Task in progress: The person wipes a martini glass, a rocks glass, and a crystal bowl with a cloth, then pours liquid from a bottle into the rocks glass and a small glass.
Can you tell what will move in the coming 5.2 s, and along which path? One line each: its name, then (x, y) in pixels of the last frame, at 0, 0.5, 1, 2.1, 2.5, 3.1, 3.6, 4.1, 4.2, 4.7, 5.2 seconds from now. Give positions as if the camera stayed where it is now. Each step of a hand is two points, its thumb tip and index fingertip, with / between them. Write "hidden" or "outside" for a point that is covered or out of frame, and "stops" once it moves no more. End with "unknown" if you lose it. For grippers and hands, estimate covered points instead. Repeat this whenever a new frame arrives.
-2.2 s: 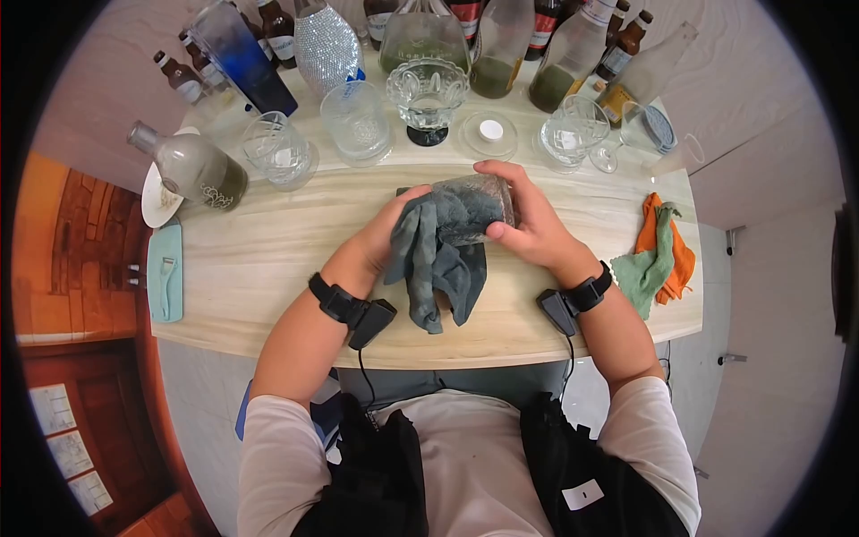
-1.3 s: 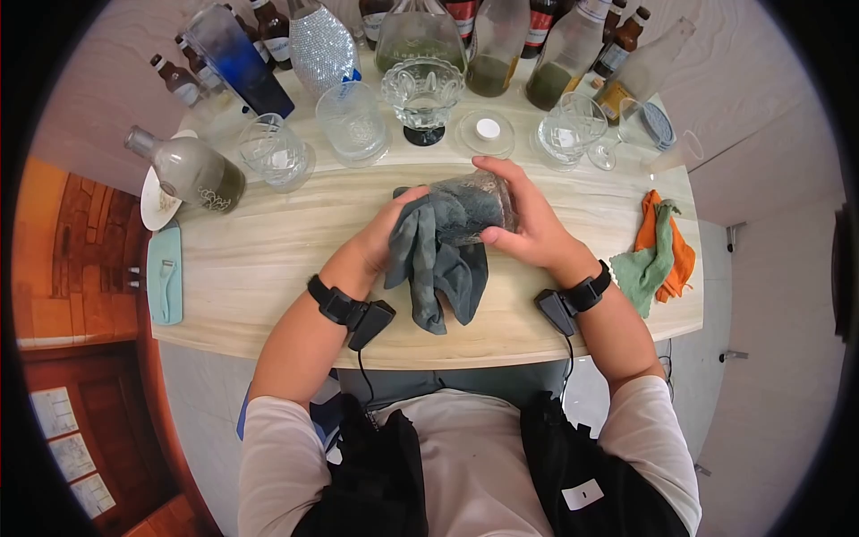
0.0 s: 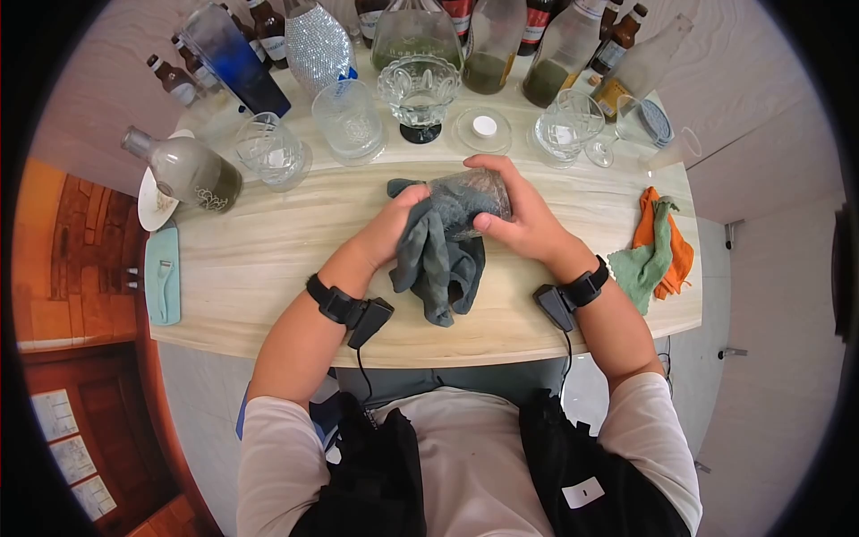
left hand: (433, 199)/(451, 200) (448, 207)/(471, 209) (437, 203)/(460, 207) (436, 201)/(454, 203) (439, 200)/(458, 196) (436, 199)/(455, 199) (431, 186)/(455, 185) (422, 184)/(445, 185) (425, 188)/(447, 191) (436, 194)/(453, 195) (412, 179)/(437, 180)
right hand: (471, 224)/(470, 165) (484, 221)/(472, 161) (477, 226)/(474, 168) (478, 220)/(470, 170) (479, 202)/(469, 165) (475, 217)/(469, 165) (471, 219)/(473, 149) (474, 223)/(475, 155) (475, 220)/(474, 156) (478, 207)/(472, 158) (469, 232)/(472, 155)

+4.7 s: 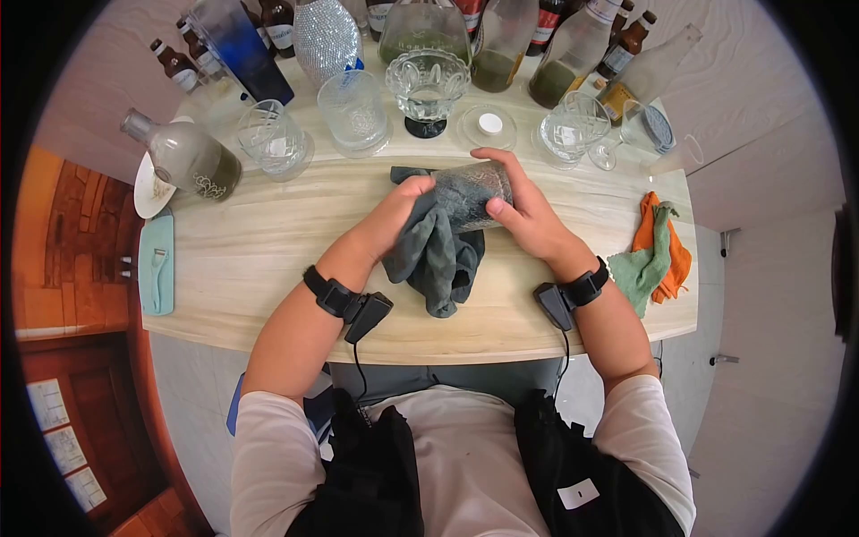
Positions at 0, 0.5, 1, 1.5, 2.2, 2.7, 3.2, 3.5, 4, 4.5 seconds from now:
left hand: (440, 189)/(457, 191) (417, 173)/(441, 175) (440, 198)/(455, 195) (421, 175)/(445, 180) (434, 190)/(454, 199) (420, 174)/(446, 181) (437, 195)/(455, 193) (441, 196)/(457, 195) (431, 184)/(453, 182) (437, 193)/(456, 192)
right hand: (484, 204)/(479, 155) (474, 229)/(478, 151) (482, 211)/(475, 161) (475, 225)/(474, 156) (485, 213)/(475, 172) (475, 227)/(477, 154) (481, 219)/(478, 183) (482, 211)/(478, 183) (477, 224)/(477, 155) (479, 222)/(476, 177)

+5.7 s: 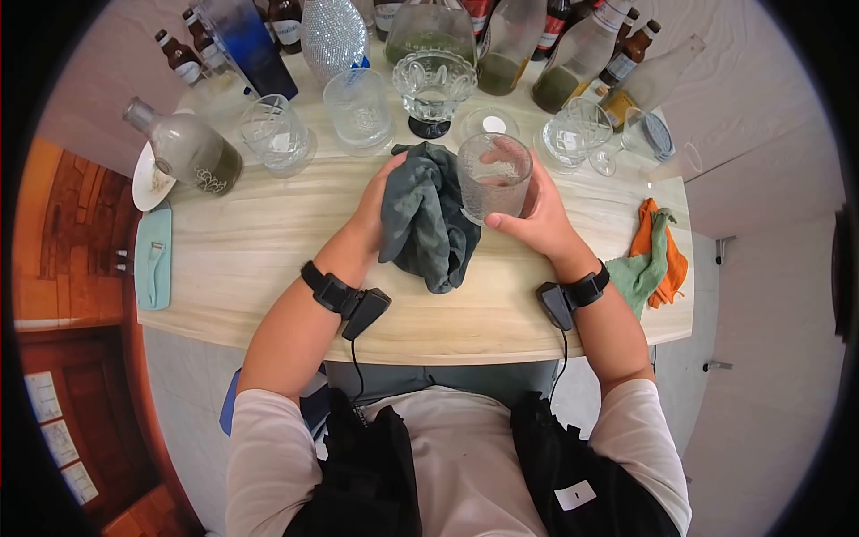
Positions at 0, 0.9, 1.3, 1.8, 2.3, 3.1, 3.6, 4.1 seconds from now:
dark grey cloth: (425, 215) (425, 203) (422, 203) (419, 201) (374, 204) (358, 197) stops
textured glass tumbler: (494, 177) (516, 127) (505, 117) stops
crystal bowl with black foot: (434, 91) (434, 91) (434, 91) (434, 91) (434, 91) (426, 89) (429, 112) (469, 167)
left hand: (405, 158)/(434, 156) (397, 146)/(427, 150) (396, 144)/(428, 147) (396, 147)/(426, 144) (411, 176)/(408, 147) (397, 165)/(390, 143) (378, 158)/(383, 142) (385, 165)/(391, 142)
right hand: (488, 217)/(496, 140) (493, 150)/(536, 111) (486, 137)/(530, 100) (483, 141)/(533, 96) (464, 177)/(472, 130) (408, 133)/(455, 104) (406, 149)/(438, 112) (460, 207)/(470, 144)

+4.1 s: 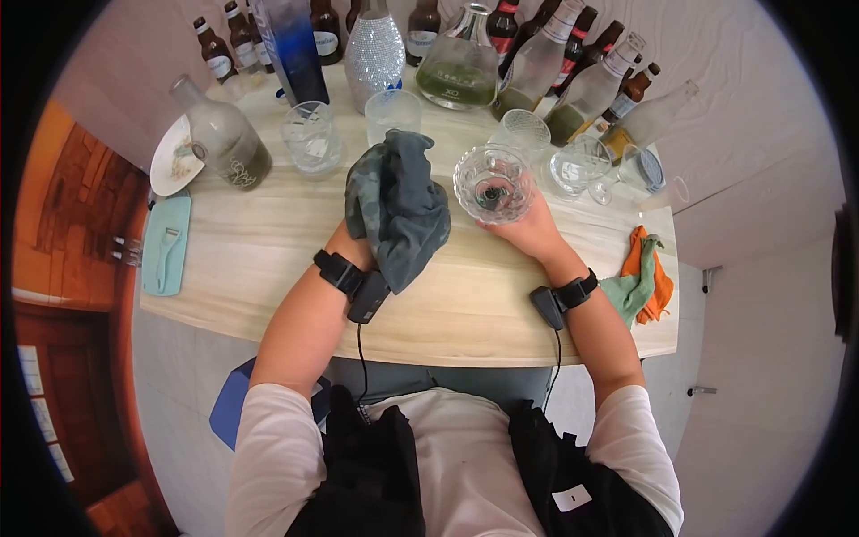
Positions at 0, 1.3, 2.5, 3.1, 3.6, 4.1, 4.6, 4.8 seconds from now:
dark grey cloth: (397, 207) (435, 221) (449, 222) (452, 200) (447, 248) (461, 217) (453, 193) (444, 206)
crystal bowl with black foot: (493, 187) (509, 200) (521, 199) (530, 187) (523, 200) (534, 186) (544, 180) (532, 195)
left hand: (419, 178)/(426, 159) (455, 190)/(458, 161) (455, 202)/(465, 187) (449, 165)/(443, 131) (457, 212)/(473, 200) (451, 173)/(447, 151) (440, 184)/(442, 148) (438, 185)/(443, 160)
right hand: (478, 221)/(490, 168) (493, 234)/(505, 169) (492, 232)/(508, 170) (497, 223)/(519, 162) (493, 236)/(506, 175) (498, 221)/(521, 162) (505, 211)/(533, 156) (497, 228)/(516, 168)

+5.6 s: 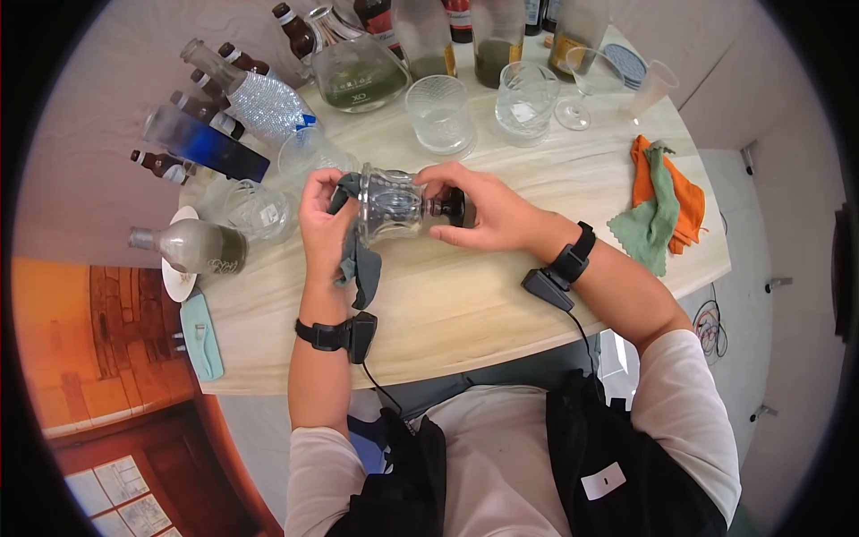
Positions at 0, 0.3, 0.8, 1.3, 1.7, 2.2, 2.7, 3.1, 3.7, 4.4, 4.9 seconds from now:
dark grey cloth: (361, 242) (381, 228) (379, 238) (359, 237) (365, 246) (369, 242) (389, 251) (387, 252) (396, 261) stops
crystal bowl with black foot: (400, 205) (421, 187) (424, 191) (406, 190) (411, 203) (408, 197) (417, 202) (412, 204) (418, 212) (417, 215) (411, 212)
left hand: (363, 194)/(349, 175) (379, 207)/(375, 174) (384, 206)/(393, 182) (370, 196)/(389, 181) (387, 206)/(400, 197) (383, 203)/(392, 188) (402, 228)/(402, 192) (400, 217)/(398, 190) (409, 226)/(407, 210) (409, 225)/(408, 212) (406, 213)/(406, 202)
right hand: (438, 229)/(421, 181) (454, 180)/(446, 159) (454, 171)/(448, 166) (445, 184)/(445, 162) (445, 195)/(461, 187) (441, 194)/(452, 159) (444, 177)/(465, 166) (443, 185)/(454, 172) (450, 169)/(461, 178) (446, 172)/(459, 177) (442, 207)/(456, 178)

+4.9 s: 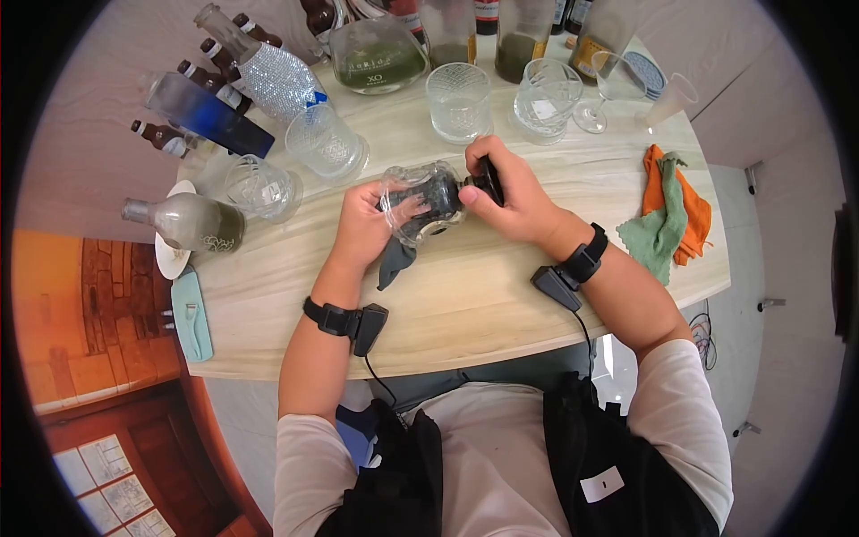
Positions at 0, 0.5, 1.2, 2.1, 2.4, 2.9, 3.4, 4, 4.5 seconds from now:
dark grey cloth: (397, 254) (403, 200) (402, 255) (411, 237) (408, 239) (410, 185) (402, 238) (393, 234) (406, 217)
crystal bowl with black foot: (425, 200) (448, 162) (432, 207) (433, 183) (428, 189) (422, 178) (430, 185) (421, 185) (439, 191)
left hand: (417, 201)/(418, 189) (414, 199)/(406, 151) (443, 219)/(425, 170) (434, 199)/(418, 164) (434, 202)/(429, 178) (421, 194)/(408, 163) (434, 200)/(423, 162) (415, 182)/(413, 160) (428, 204)/(419, 175)
right hand: (460, 197)/(474, 169) (494, 136)/(498, 143) (469, 177)/(481, 169) (472, 176)/(493, 159) (463, 177)/(483, 165) (464, 163)/(470, 162) (471, 169)/(485, 160) (465, 170)/(474, 157) (476, 148)/(477, 163)

